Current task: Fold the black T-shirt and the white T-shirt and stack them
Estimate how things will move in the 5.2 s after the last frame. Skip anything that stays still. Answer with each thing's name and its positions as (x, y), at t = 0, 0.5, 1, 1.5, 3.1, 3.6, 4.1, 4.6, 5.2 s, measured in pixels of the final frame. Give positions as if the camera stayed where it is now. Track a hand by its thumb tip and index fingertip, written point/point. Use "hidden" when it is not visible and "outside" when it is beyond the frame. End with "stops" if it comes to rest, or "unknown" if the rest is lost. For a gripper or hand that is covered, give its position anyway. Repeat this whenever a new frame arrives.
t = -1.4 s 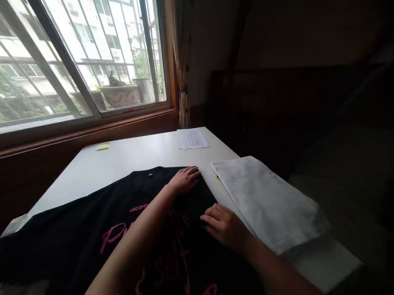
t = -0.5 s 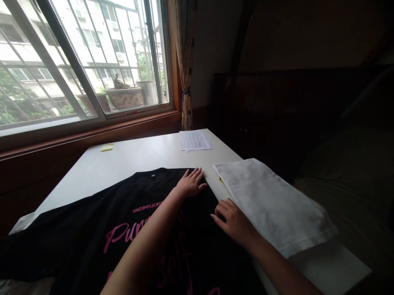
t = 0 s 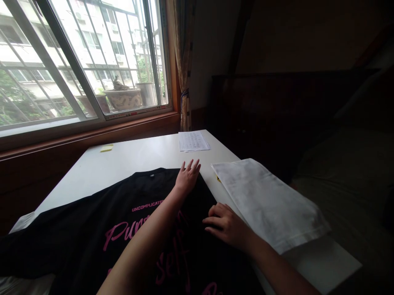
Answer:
black T-shirt with pink lettering: (166, 242) (160, 259) stops
left hand: (198, 176)/(202, 167) (192, 189)/(194, 177) (157, 194)/(161, 182) (51, 227)/(45, 218) (42, 280)/(50, 253) outside outside outside (126, 200)/(119, 191)

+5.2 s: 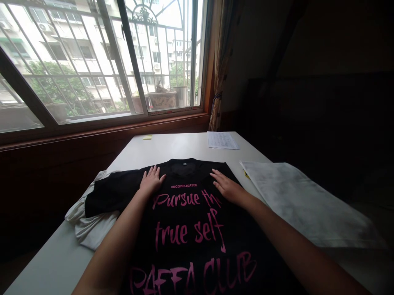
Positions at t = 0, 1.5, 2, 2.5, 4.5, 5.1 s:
left hand: (166, 174)/(160, 168) (163, 172)/(159, 164) (163, 171)/(159, 164) (166, 180)/(161, 172) (95, 184)/(92, 185) (110, 171)/(106, 168)

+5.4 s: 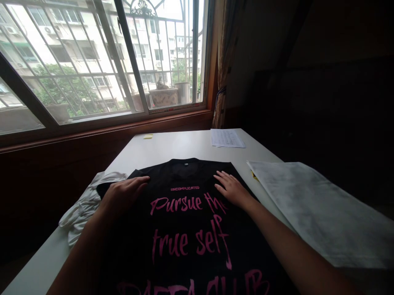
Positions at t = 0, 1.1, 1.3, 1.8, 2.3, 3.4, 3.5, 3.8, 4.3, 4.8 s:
left hand: (143, 185)/(146, 179) (120, 194)/(125, 184) (119, 213)/(117, 193) (118, 212)/(119, 195) (117, 216)/(122, 211) (114, 220)/(119, 218) (114, 219)/(118, 217) (113, 219)/(115, 217) (117, 214)/(116, 216) (136, 205)/(145, 194)
right hand: (216, 185)/(214, 176) (187, 185)/(186, 186) (163, 185)/(166, 185) (157, 179)/(158, 180) (166, 184)/(168, 183) (141, 171)/(139, 165) (140, 172)/(137, 166) (129, 196)/(128, 187) (130, 249)/(124, 221) (135, 262)/(128, 233)

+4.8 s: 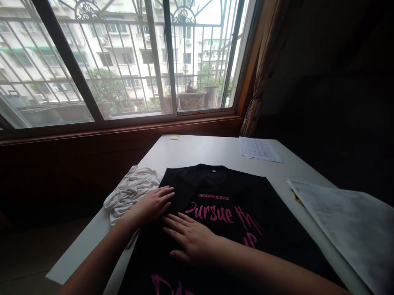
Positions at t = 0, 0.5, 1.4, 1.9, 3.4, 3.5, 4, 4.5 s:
black T-shirt with pink lettering: (215, 247) (215, 247) (213, 242) (213, 242) (213, 242) (213, 242) (212, 237) (213, 234)
left hand: (169, 203)/(177, 195) (181, 181)/(181, 172) (180, 180)/(182, 171) (193, 180)/(195, 172) (200, 171)/(198, 165) (200, 171)/(198, 165) (202, 172)/(200, 166) (195, 196)/(193, 183)
right hand: (171, 260)/(162, 229) (172, 260)/(163, 230) (212, 228)/(199, 212) (235, 183)/(233, 175) (237, 177)/(237, 170) (237, 177)/(237, 170) (237, 178)/(237, 170) (240, 178)/(237, 173)

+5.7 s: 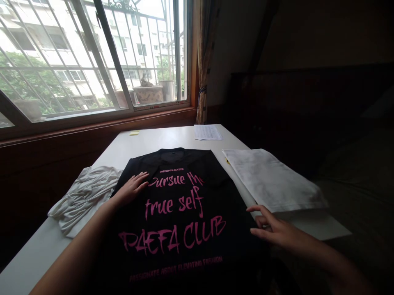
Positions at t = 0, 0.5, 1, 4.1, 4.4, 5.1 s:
black T-shirt with pink lettering: (174, 209) (175, 210) (173, 214) (143, 217) (140, 216) (139, 214)
left hand: (147, 183)/(149, 175) (156, 196)/(161, 191) (191, 229)/(202, 224) unknown
right hand: (250, 226)/(245, 214) (231, 217)/(224, 201) (196, 198)/(190, 192) (124, 166)/(121, 165) (150, 165)/(148, 164) (165, 239)/(161, 219)

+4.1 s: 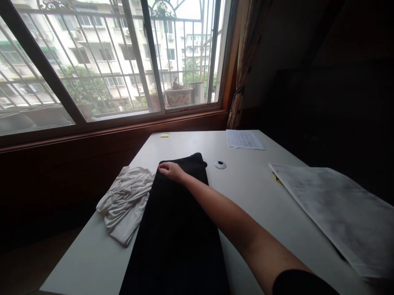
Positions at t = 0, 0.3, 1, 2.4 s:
black T-shirt with pink lettering: (177, 229) (177, 230) (177, 228) (241, 242)
right hand: (160, 171)/(158, 170) (188, 173)/(185, 172) (212, 272)/(203, 242) (343, 284)/(320, 254)

